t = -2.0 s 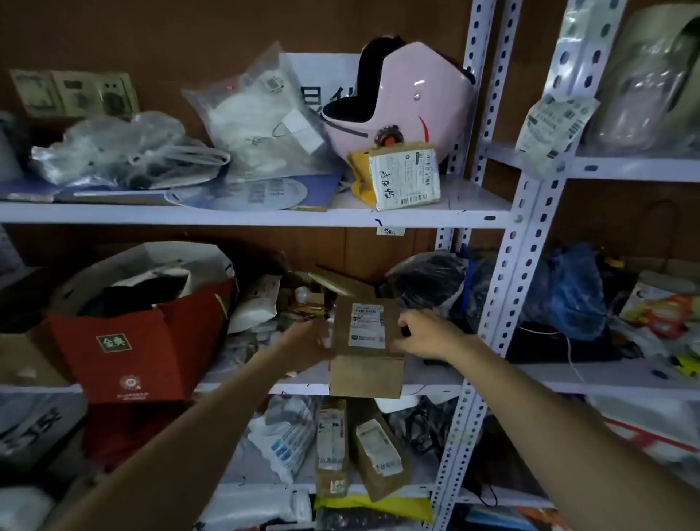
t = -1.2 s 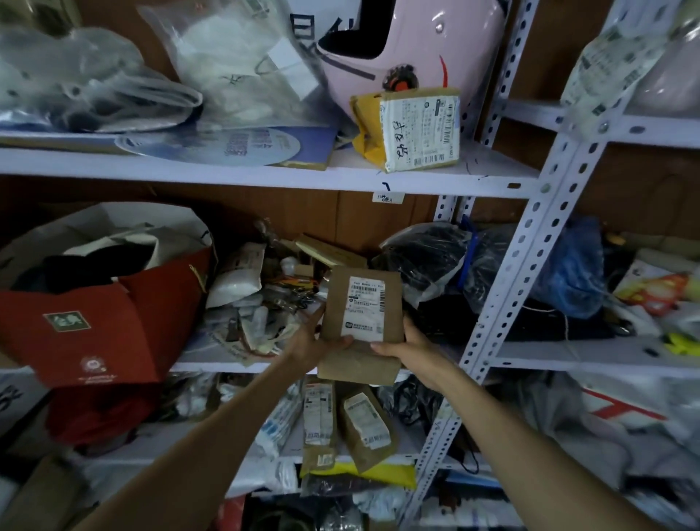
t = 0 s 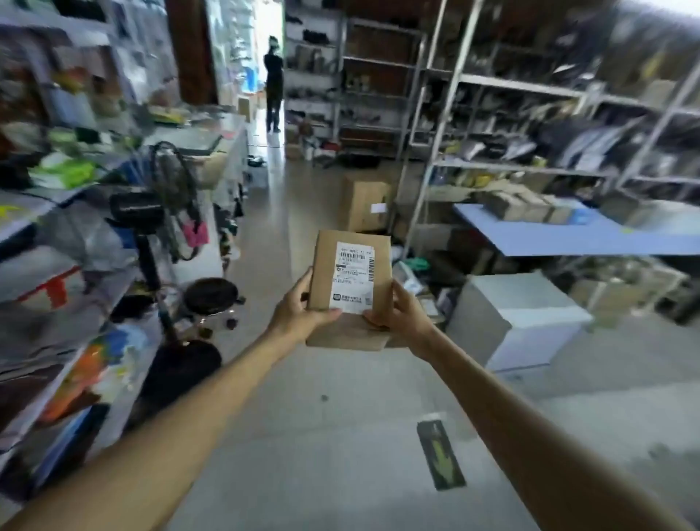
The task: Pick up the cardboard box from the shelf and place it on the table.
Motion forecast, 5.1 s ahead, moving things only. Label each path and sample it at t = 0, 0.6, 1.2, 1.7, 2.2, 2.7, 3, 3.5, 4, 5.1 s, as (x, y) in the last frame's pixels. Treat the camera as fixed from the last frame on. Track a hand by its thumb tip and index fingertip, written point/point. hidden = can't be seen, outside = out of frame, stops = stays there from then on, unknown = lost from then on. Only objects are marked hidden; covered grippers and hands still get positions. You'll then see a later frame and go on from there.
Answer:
brown cardboard box with shipping label: (350, 287) (586, 323) (648, 308) outside outside outside outside outside outside (640, 203)
left hand: (341, 315)/(315, 267) (559, 338)/(551, 293) (624, 314)/(623, 282) outside outside outside outside outside outside (648, 208)/(620, 203)
right hand: (361, 317)/(372, 290) (585, 355)/(609, 335) (642, 327)/(674, 314) outside outside outside outside outside outside (648, 210)/(637, 204)

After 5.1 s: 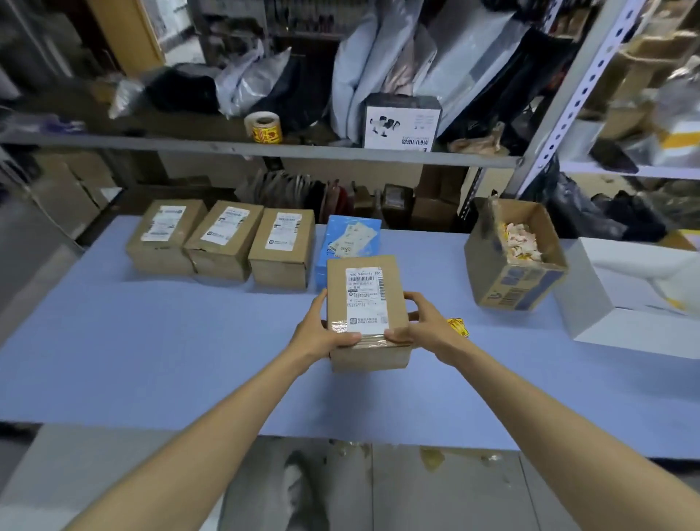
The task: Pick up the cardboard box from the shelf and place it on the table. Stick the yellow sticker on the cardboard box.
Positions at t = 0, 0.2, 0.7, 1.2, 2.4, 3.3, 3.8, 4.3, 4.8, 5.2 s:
brown cardboard box with shipping label: (367, 310) (358, 309) (355, 323) stops
yellow fragile sticker: hidden hidden hidden (440, 314) (413, 337) (352, 289) (358, 287) (369, 285) (375, 286) (376, 288)
left hand: (365, 340)/(329, 290) (351, 338)/(327, 293) (343, 336)/(325, 303) (338, 323)/(325, 297) (338, 321)/(325, 295) (353, 291)/(354, 290) (351, 286)/(351, 289) (356, 293)/(359, 295) (360, 297)/(363, 300) (363, 303)/(366, 304)
right hand: (386, 335)/(397, 295) (374, 338)/(389, 303) (367, 336)/(385, 316) (367, 326)/(381, 306) (425, 365)/(422, 354) (365, 301)/(368, 293) (372, 297)/(373, 287) (380, 292)/(379, 287) (384, 291)/(383, 285) (384, 293)/(385, 283)

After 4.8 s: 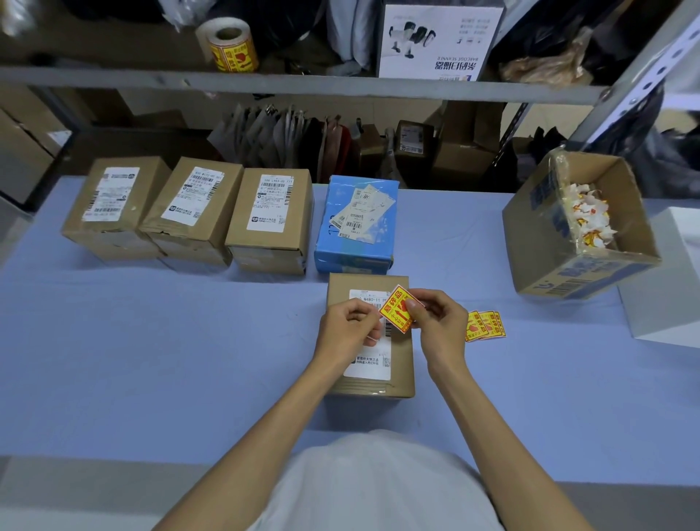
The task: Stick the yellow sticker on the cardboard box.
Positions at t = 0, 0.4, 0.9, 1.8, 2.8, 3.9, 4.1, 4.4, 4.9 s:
yellow fragile sticker: (400, 309) (402, 313) (379, 308) (379, 314) (372, 317) (394, 303) (393, 306) (388, 306) (388, 299)
left hand: (376, 309)/(380, 313) (380, 317)/(385, 321) (376, 305)/(381, 309) (367, 306)/(370, 314) (374, 297)/(365, 316) (347, 289)/(368, 317) (344, 292)/(361, 294) (346, 304)/(366, 295) (387, 292)/(387, 299)
right hand: (409, 300)/(408, 292) (409, 301)/(410, 290) (389, 310)/(380, 309) (395, 305)/(389, 316) (377, 314)/(380, 318) (404, 304)/(407, 308) (403, 305)/(405, 311) (395, 304)/(397, 309) (391, 298)/(392, 308)

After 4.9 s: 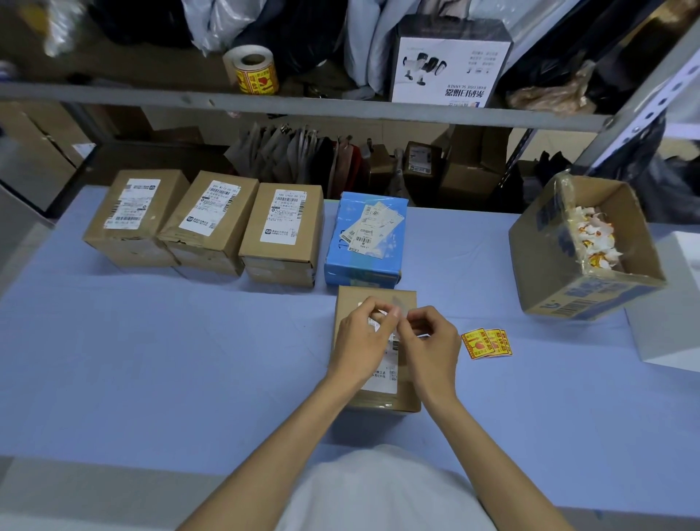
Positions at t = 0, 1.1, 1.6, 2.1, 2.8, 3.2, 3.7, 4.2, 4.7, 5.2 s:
yellow fragile sticker: (398, 311) (389, 318) (396, 334) (398, 346) (394, 355) stops
left hand: (396, 305)/(396, 312) (377, 308)/(381, 304) (382, 327)/(378, 324) (385, 336)/(379, 334) (381, 343)/(378, 345) (387, 348)/(375, 343) (382, 333)/(369, 338) (385, 370)/(368, 343) (377, 364)/(366, 341) (376, 339)/(364, 340)
right hand: (400, 311)/(401, 321) (411, 314)/(408, 312) (413, 332)/(412, 330) (412, 344)/(414, 342) (408, 355)/(409, 351) (406, 355)/(411, 353) (398, 336)/(422, 346) (407, 340)/(422, 346) (390, 357)/(415, 353) (393, 350)/(417, 351)

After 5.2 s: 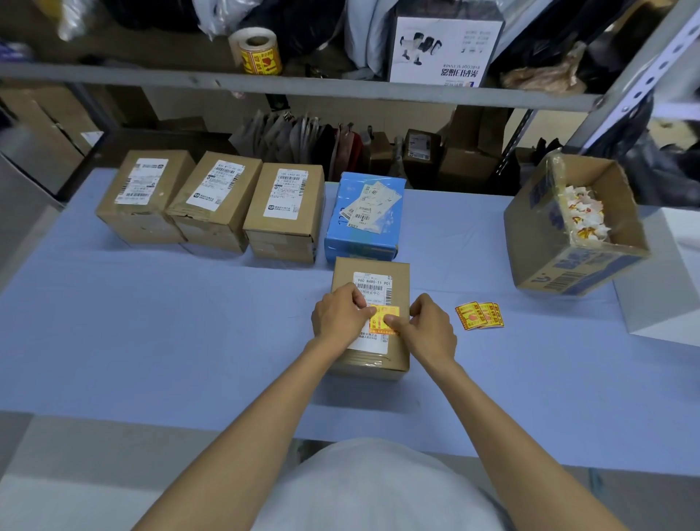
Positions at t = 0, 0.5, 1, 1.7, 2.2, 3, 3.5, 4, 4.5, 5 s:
brown cardboard box with shipping label: (370, 317) (368, 317) (385, 313) (455, 247) (455, 216) stops
yellow fragile sticker: (384, 320) (385, 320) (401, 320) (472, 250) (471, 217) stops
white sticker backing paper: hidden hidden hidden hidden hidden (445, 211) (481, 216) (529, 224) (591, 200) hidden
left hand: (373, 304)/(361, 304) (354, 308)/(328, 297) (367, 310)/(352, 296) (434, 246)/(427, 235) (435, 217)/(430, 203) (439, 210)/(446, 202) (482, 216)/(488, 201) (535, 222)/(524, 208) (564, 213)/(573, 204) (582, 186)/(579, 184)
right hand: (388, 314)/(411, 316) (385, 316)/(406, 307) (402, 323)/(417, 310) (478, 263)/(484, 245) (482, 226)/(485, 208) (449, 203)/(447, 206) (489, 211)/(487, 208) (534, 221)/(529, 223) (596, 205)/(595, 203) (639, 189)/(634, 176)

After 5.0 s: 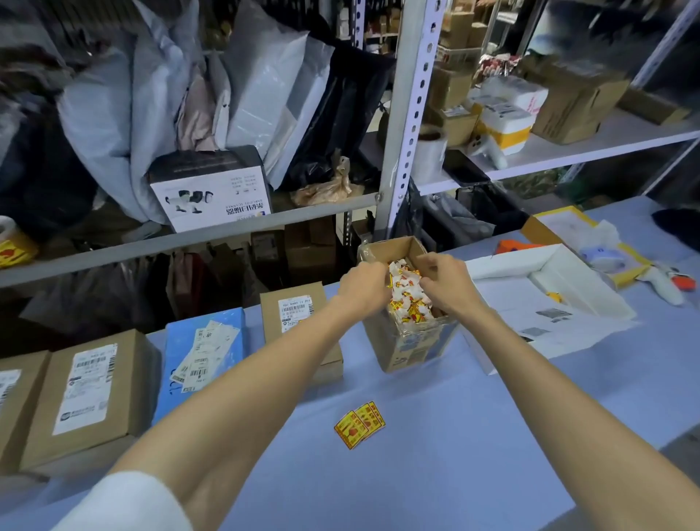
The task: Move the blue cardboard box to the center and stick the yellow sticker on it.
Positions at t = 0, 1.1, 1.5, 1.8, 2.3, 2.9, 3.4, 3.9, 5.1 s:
blue cardboard box: (200, 361) (202, 367) (206, 372) (210, 429) (240, 496) (248, 513) (245, 517) stops
yellow fragile sticker: (351, 429) (351, 429) (351, 429) (351, 429) (351, 429) (351, 430) (356, 438) (329, 428) (292, 459)
left hand: (383, 286)/(383, 282) (194, 382)/(167, 358) (200, 386)/(173, 369) (206, 441)/(173, 422) (238, 518)/(195, 486) outside/(200, 492) outside/(201, 495) (227, 514)/(200, 466) (254, 502)/(254, 504)
right hand: (424, 279)/(418, 265) (214, 380)/(232, 346) (218, 392)/(240, 342) (228, 451)/(247, 388) (263, 523)/(284, 444) (322, 468)/(333, 441) (353, 452)/(356, 447) (311, 445)/(322, 422) (275, 470)/(277, 458)

